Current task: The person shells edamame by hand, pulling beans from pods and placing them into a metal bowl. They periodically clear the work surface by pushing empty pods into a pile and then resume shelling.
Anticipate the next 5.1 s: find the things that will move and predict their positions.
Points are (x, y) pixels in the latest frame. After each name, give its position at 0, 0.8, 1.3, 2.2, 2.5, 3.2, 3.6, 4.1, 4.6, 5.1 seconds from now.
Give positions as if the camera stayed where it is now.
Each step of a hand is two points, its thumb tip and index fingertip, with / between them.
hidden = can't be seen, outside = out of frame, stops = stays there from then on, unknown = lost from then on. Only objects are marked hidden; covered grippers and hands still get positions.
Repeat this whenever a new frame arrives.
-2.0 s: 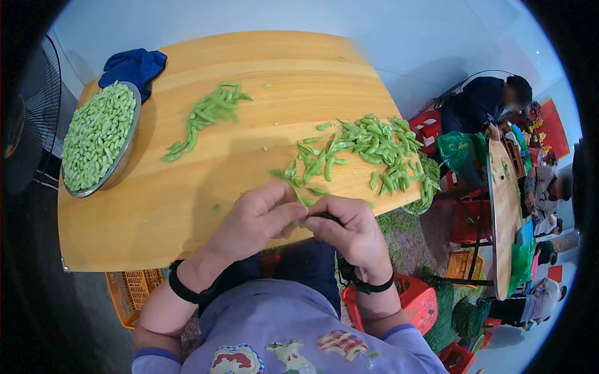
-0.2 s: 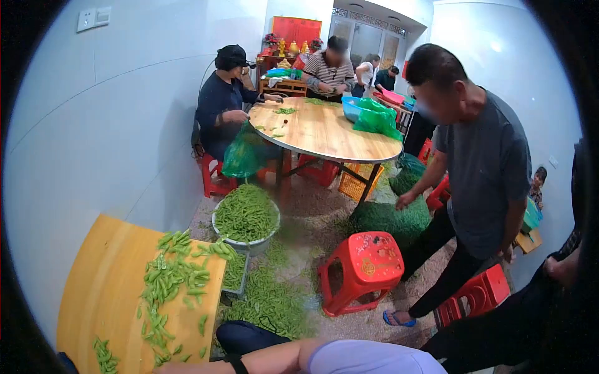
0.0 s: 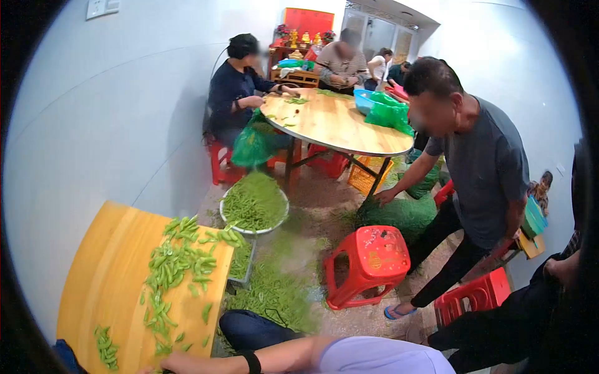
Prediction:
small black shelling tool: hidden outside outside (163, 369) (157, 366) (157, 359) (158, 367) (158, 366) (163, 363) (165, 363)
green edamame pod: hidden outside outside outside (153, 373) (151, 369) (153, 372) outside hidden hidden
left hand: outside outside outside outside (148, 372)/outside (147, 370)/(148, 367) (146, 368)/(149, 366) outside/(159, 373) outside/(146, 373) outside
right hand: outside outside outside outside (157, 373)/(162, 373) (154, 367)/(155, 365) (155, 370)/(152, 366) (155, 369)/(155, 366) (164, 373)/(159, 367) outside/(165, 370)

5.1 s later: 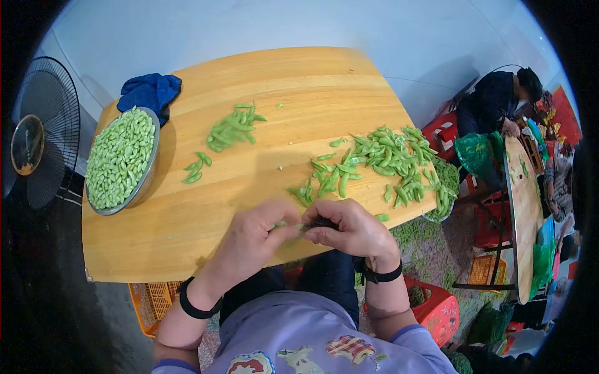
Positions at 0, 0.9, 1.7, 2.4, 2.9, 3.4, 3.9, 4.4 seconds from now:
small black shelling tool: (321, 223) (320, 213) (373, 190) (367, 198) (330, 221) (307, 215) (316, 233) (317, 243)
left hand: (294, 228)/(289, 219) (94, 130)/(95, 125) (96, 139)/(103, 119) (149, 143)/(153, 123) (195, 163)/(195, 155) (247, 198)/(251, 189) (238, 211)/(236, 203) (292, 223)/(290, 219)
right hand: (309, 237)/(306, 225) (312, 214)/(312, 213) (362, 193)/(366, 176) (357, 198)/(358, 183) (318, 224)/(321, 207) (295, 218)/(296, 209) (304, 236)/(306, 229) (305, 250)/(305, 237)

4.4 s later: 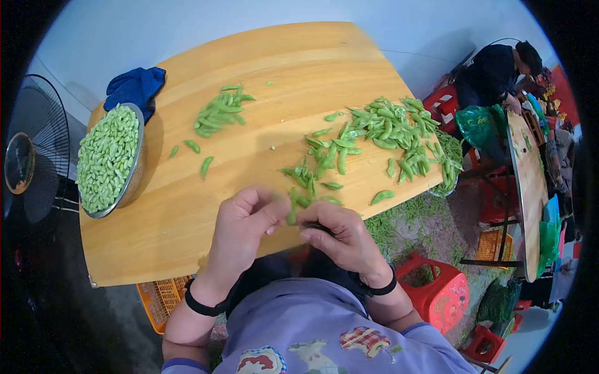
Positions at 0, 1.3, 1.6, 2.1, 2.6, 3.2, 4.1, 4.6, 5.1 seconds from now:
small black shelling tool: (315, 227) (332, 243) (327, 238) (324, 239) (322, 237) (309, 240) (357, 179) (335, 202) (298, 230)
green edamame pod: (291, 214) (309, 243) (303, 230) (298, 237) (297, 241) hidden hidden hidden hidden
green edamame pod: (206, 166) (206, 166) (206, 166) (206, 166) (206, 166) (206, 166) (206, 166) (229, 189) (269, 224)
left hand: (286, 207)/(283, 203) (307, 248)/(311, 244) (297, 236)/(303, 231) (295, 222)/(293, 227) (290, 224)/(288, 221) (290, 235)/(291, 230) (194, 191)/(198, 191) (192, 177)/(192, 175) (251, 210)/(249, 208)
right hand: (302, 236)/(302, 222) (321, 251)/(317, 250) (318, 245)/(314, 246) (311, 246)/(314, 236) (305, 245)/(307, 239) (297, 248)/(297, 234) (342, 185)/(350, 152) (324, 203)/(324, 181) (282, 236)/(279, 226)

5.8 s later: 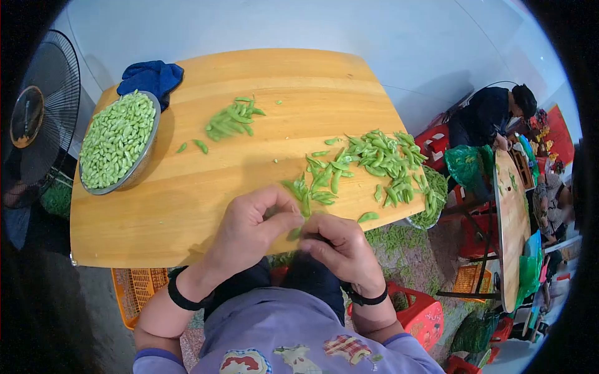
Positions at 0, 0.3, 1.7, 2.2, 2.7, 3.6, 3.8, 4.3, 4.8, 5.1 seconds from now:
small black shelling tool: (316, 238) (322, 242) (308, 237) (313, 233) (293, 234) (345, 210) (354, 206) (319, 214) (338, 222) (340, 225)
green edamame pod: (295, 233) (300, 249) (289, 218) (300, 211) (279, 214) hidden hidden hidden hidden hidden
green edamame pod: (201, 146) (201, 146) (201, 146) (201, 146) (201, 146) (201, 146) (203, 147) (279, 200) (316, 215) (319, 218)
left hand: (295, 220)/(294, 218) (301, 228)/(300, 230) (282, 214)/(292, 214) (286, 213)/(290, 209) (275, 212)/(279, 208) (199, 153)/(183, 163) (204, 136)/(190, 145) (282, 180)/(278, 177) (327, 197)/(325, 197) (332, 200)/(329, 200)
right hand: (301, 247)/(303, 237) (311, 256)/(306, 251) (296, 234)/(301, 225) (300, 229)/(307, 222) (286, 229)/(290, 222) (365, 194)/(368, 190) (345, 205)/(347, 201) (306, 221)/(302, 211) (325, 230)/(323, 218) (326, 234)/(328, 221)

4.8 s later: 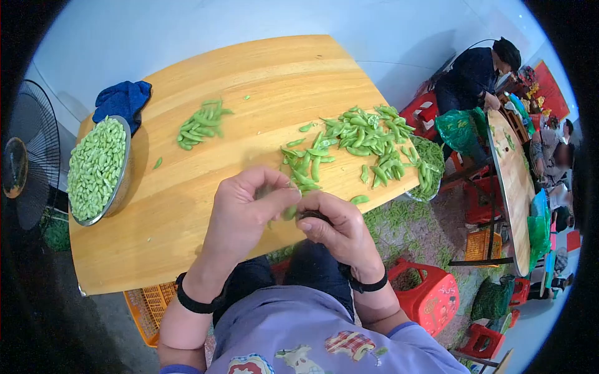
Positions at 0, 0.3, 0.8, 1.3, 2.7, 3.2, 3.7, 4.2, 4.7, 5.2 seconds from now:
small black shelling tool: (314, 216) (316, 219) (320, 223) (318, 220) (313, 225) (328, 183) (282, 198) (332, 177) (306, 199) (299, 207)
green edamame pod: (290, 211) (293, 214) (297, 231) (292, 213) (289, 220) hidden hidden hidden hidden hidden
green edamame pod: hidden hidden hidden hidden hidden hidden hidden hidden (223, 163) (274, 205)
left hand: (293, 192)/(292, 192) (299, 194)/(296, 195) (293, 208)/(294, 205) (292, 205)/(288, 199) (285, 211)/(291, 210) (219, 176)/(231, 173) (241, 166)/(243, 169) (188, 133)/(188, 130) (216, 140)/(216, 141) (281, 181)/(272, 176)
right hand: (300, 227)/(297, 214) (301, 231)/(302, 216) (310, 231)/(303, 229) (298, 222)/(298, 214) (298, 234)/(297, 229) (319, 183)/(323, 161) (276, 201)/(277, 169) (319, 177)/(335, 150) (291, 205)/(292, 202) (286, 216)/(284, 207)

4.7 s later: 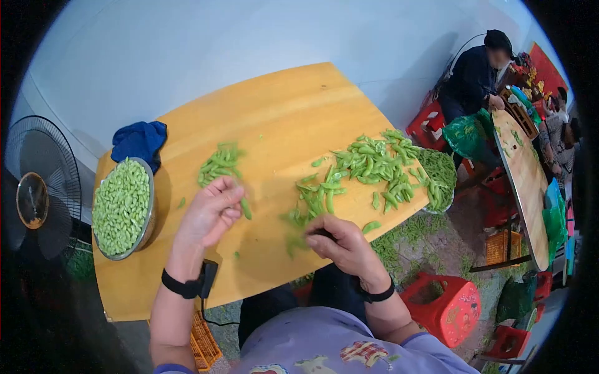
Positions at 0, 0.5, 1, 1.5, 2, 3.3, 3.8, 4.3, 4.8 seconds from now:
small black shelling tool: (321, 234) (316, 242) (319, 245) (325, 241) (330, 238) (286, 248) (289, 249) (294, 251) (292, 246)
green edamame pod: (245, 207) (294, 242) (300, 245) (300, 251) (303, 231) (263, 227) hidden hidden hidden
left hand: (238, 187)/(237, 187) (298, 221)/(290, 217) (305, 231)/(299, 226) (297, 229)/(298, 229) (300, 237)/(301, 238) (271, 234)/(276, 230) (250, 237)/(260, 237) (264, 244)/(262, 246) (272, 236)/(270, 239)
right hand: (308, 240)/(309, 237) (304, 250)/(302, 242) (305, 252)/(308, 244) (311, 249)/(306, 250) (312, 238)/(313, 235) (275, 242)/(276, 242) (276, 256)/(277, 251) (281, 261)/(280, 254) (280, 248)/(284, 242)

